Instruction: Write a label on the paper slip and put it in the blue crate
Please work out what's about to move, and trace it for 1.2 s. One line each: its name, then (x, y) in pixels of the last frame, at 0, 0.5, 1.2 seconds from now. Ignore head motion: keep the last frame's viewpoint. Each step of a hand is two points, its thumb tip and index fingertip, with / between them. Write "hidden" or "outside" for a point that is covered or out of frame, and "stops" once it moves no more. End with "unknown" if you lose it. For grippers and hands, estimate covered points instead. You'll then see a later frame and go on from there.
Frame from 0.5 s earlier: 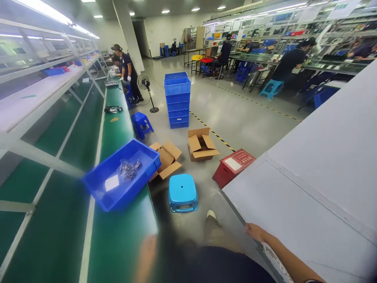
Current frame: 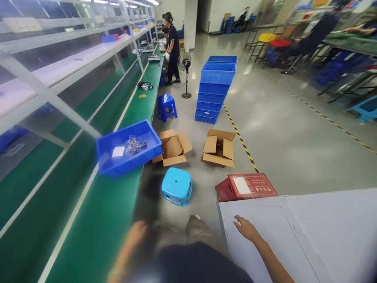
left hand: (144, 227)/(145, 225) (138, 230)/(135, 230) (146, 199)/(138, 192)
right hand: (236, 222)/(232, 219) (213, 208)/(212, 205) (185, 189)/(188, 185)

